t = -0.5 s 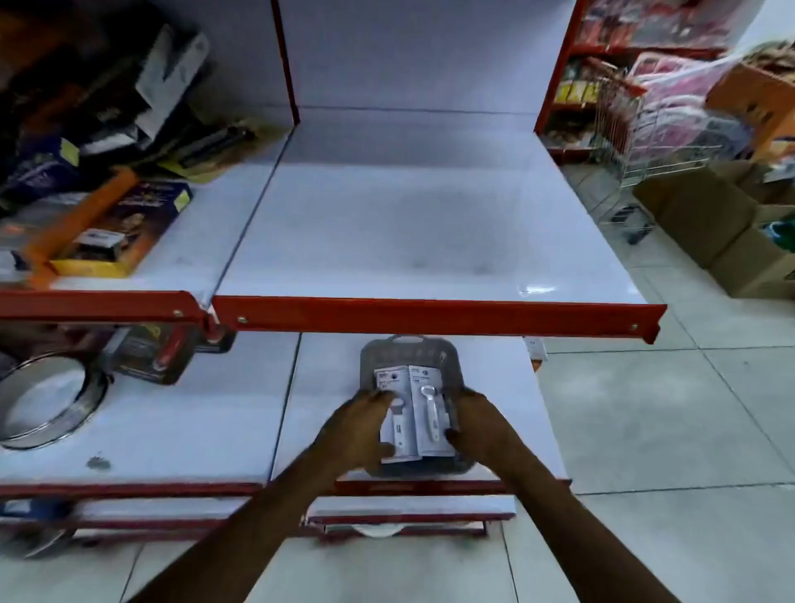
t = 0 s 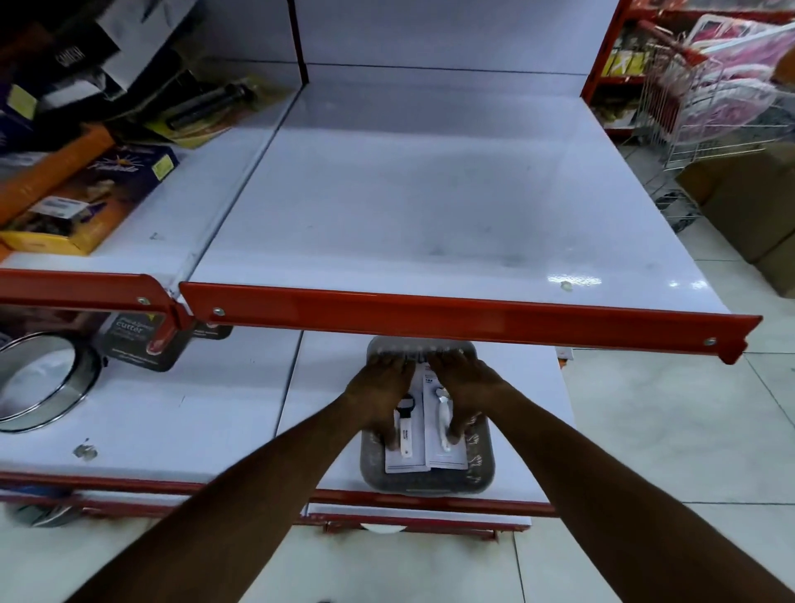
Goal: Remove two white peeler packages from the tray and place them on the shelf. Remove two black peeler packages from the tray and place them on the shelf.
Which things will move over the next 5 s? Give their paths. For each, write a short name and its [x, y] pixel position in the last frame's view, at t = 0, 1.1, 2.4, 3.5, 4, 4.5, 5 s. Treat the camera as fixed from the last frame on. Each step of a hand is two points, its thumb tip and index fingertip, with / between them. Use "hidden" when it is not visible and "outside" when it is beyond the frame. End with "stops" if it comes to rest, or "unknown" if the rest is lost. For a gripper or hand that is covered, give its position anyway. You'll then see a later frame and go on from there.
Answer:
white peeler package: [405, 421] [327, 188] [345, 240] stops
white peeler package: [443, 419] [454, 191] [413, 244] stops
black peeler package: hidden [388, 448] [388, 448] [408, 410] [402, 410] [396, 426] [469, 200]
black peeler package: hidden [434, 447] [434, 447] [435, 407] [441, 414] [457, 443] [622, 208]
left hand: [400, 452]/[413, 364] [304, 102]/[297, 47] [361, 266]/[367, 207] [412, 449]/[412, 358] [406, 429]/[391, 347] [379, 416]/[381, 393] [461, 108]/[453, 62]
right hand: [450, 442]/[427, 350] [459, 96]/[449, 72] [413, 252]/[416, 204] [440, 454]/[429, 356] [442, 427]/[443, 341] [486, 419]/[484, 405] [638, 123]/[648, 73]

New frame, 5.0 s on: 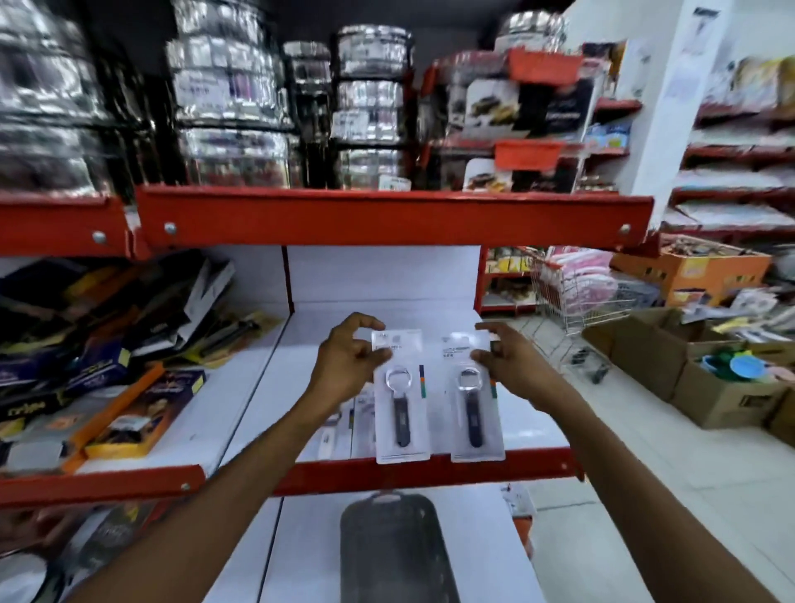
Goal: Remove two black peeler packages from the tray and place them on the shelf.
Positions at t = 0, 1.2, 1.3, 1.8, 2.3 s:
black peeler package: [400, 395] [420, 422] stops
black peeler package: [472, 395] [466, 420] stops
left hand: [388, 353]/[382, 336] [435, 438]/[427, 404] [435, 439]/[425, 405] [375, 421]/[371, 381] [330, 437]/[333, 403]
right hand: [473, 353]/[473, 330] [463, 413]/[453, 402] [461, 413]/[452, 402] [426, 406]/[423, 378] [371, 422]/[369, 404]

